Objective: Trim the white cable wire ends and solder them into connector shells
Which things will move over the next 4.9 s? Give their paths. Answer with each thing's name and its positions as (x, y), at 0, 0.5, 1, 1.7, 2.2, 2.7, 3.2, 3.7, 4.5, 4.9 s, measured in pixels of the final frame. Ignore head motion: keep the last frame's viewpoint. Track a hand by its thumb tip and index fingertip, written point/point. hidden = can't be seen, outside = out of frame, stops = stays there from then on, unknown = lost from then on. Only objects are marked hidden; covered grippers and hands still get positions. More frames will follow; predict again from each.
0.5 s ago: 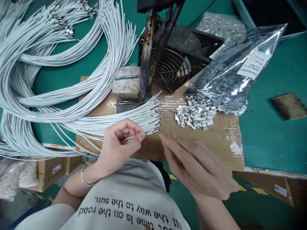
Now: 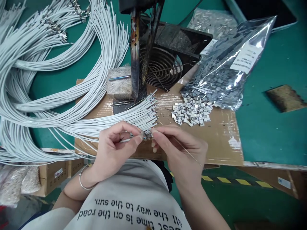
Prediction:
white cable with connector end: (127, 140) (127, 139) (127, 137) (120, 122) (119, 118) (118, 113) stops
small metal connector shell: (148, 134) (147, 134) (148, 133) (139, 115) (137, 110) (137, 104) stops
thin solder wire: (186, 149) (185, 152) (181, 152) (182, 144) (175, 135) (173, 128) stops
left hand: (142, 135)/(139, 139) (143, 135)/(139, 140) (143, 134)/(139, 138) (137, 117)/(132, 120) (136, 113)/(131, 114) (134, 107)/(130, 109) (134, 103)/(131, 107) (132, 103)/(130, 107) (131, 103)/(130, 106) (134, 104)/(131, 107)
right hand: (152, 132)/(152, 133) (149, 132)/(147, 134) (155, 130)/(147, 128) (155, 122)/(158, 130) (147, 117)/(151, 124) (147, 110)/(150, 117) (146, 108)/(149, 112) stops

